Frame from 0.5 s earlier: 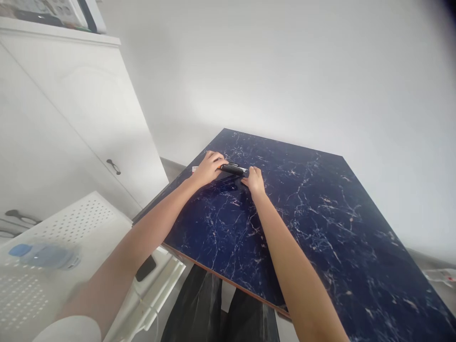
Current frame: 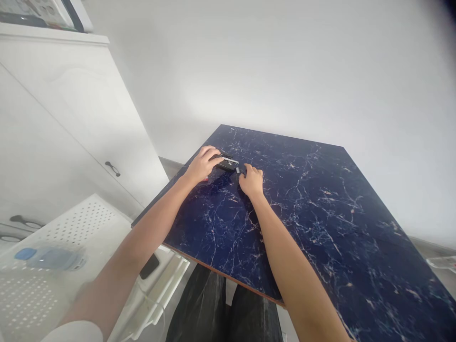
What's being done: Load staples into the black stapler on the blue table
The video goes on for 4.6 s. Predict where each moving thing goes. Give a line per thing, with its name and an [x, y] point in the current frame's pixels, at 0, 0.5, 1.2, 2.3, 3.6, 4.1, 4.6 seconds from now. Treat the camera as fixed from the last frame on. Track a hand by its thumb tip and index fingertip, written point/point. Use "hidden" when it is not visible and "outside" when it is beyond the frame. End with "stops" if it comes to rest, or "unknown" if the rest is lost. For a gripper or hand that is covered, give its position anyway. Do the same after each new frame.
black stapler: [227, 164] [225, 162] [222, 166] [221, 164] [220, 166] [260, 196] [260, 196]
red and white staple box: hidden [193, 169] [206, 174] [204, 174] [226, 178] [252, 210] [253, 210]
red and white staple box: hidden hidden hidden hidden [207, 177] [222, 183] [239, 190]
small white staple box with dark print: hidden hidden [214, 158] [214, 158] hidden [265, 184] [265, 183]
silver strip of staples: [238, 170] hidden hidden [230, 171] [231, 169] [269, 210] [271, 212]
left hand: [215, 160]/[224, 161] [224, 170]/[222, 157] [205, 164]/[205, 166] [204, 167]/[208, 163] [221, 156]/[222, 157] [257, 190]/[261, 185] [243, 192]/[247, 184]
right hand: [244, 174]/[244, 165] [237, 174]/[235, 170] [239, 165]/[232, 156] [276, 178]/[270, 178] [306, 194]/[298, 191] [301, 196]/[294, 192] [284, 205]/[277, 194]

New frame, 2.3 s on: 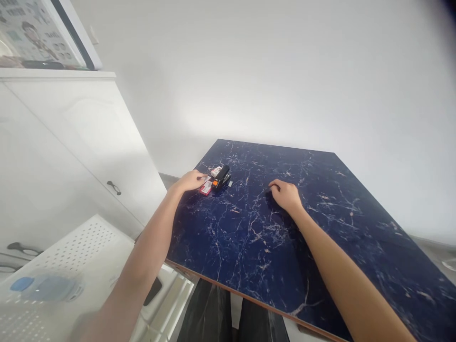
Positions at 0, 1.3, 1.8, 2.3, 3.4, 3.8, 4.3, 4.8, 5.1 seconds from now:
black stapler: [222, 177] [220, 179] [262, 205] [261, 206] [257, 203] stops
red and white staple box: [205, 188] [229, 191] [258, 220] stops
red and white staple box: hidden [210, 190] [225, 195] [244, 201] [239, 195] stops
small white staple box with dark print: [216, 171] hidden [271, 194] [277, 193] stops
silver strip of staples: [230, 183] [232, 182] [272, 220] [273, 222] [273, 223] [287, 199] [287, 201] [276, 214] [275, 214]
left hand: [205, 181]/[209, 177] [221, 169]/[222, 170] [258, 200]/[261, 195] [245, 203]/[247, 194] [245, 199]/[243, 196] stops
right hand: [275, 187]/[269, 187] [305, 201]/[298, 199] [301, 203]/[295, 200] [285, 213]/[278, 202] [278, 222]/[280, 226] [293, 201]/[286, 194] [289, 203]/[284, 200] [280, 214]/[273, 212] [280, 214]/[275, 214]

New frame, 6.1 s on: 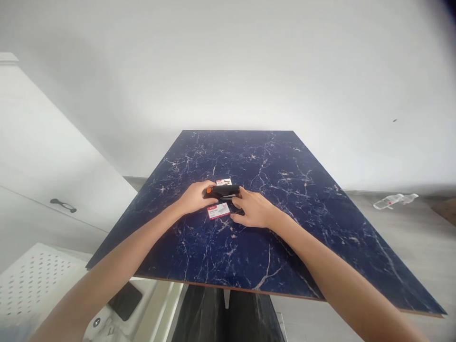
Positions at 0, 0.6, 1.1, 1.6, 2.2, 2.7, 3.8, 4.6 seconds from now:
black stapler: [222, 193] [221, 192] [229, 195] [238, 197] [236, 202] stops
red and white staple box: [219, 211] [219, 211] [219, 211] [242, 235] [221, 193] [226, 204] [227, 205] [227, 211]
red and white staple box: [198, 191] [199, 193] [209, 198] [223, 207] [223, 207] hidden hidden hidden
left hand: [217, 200]/[217, 189] [203, 202]/[210, 189] [211, 204]/[219, 195] [234, 243]/[245, 236] [220, 210]/[225, 196] [228, 222]/[229, 197] [227, 220]/[233, 191] [230, 229]/[231, 185]
right hand: [233, 213]/[235, 207] [243, 189]/[231, 179] [246, 181]/[241, 182] [245, 182]/[244, 193] [243, 183]/[245, 197] [241, 184]/[239, 185] [239, 186]/[236, 186] [239, 185]/[238, 194]

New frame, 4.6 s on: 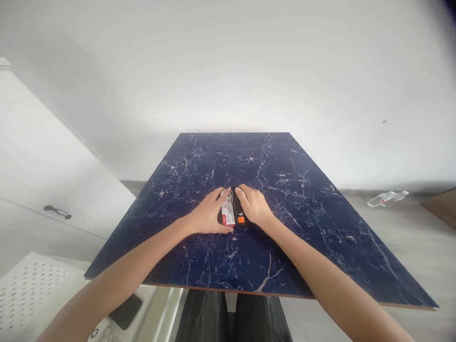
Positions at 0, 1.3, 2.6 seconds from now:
black stapler: [238, 207] [238, 205] [296, 180]
red and white staple box: [228, 215] [227, 217] [290, 191]
small white staple box with dark print: [227, 196] [228, 198] [293, 178]
left hand: [232, 232]/[231, 188] [227, 233]/[229, 190] [291, 205]/[285, 169]
right hand: [240, 188]/[239, 198] [230, 207]/[235, 199] [295, 186]/[298, 180]

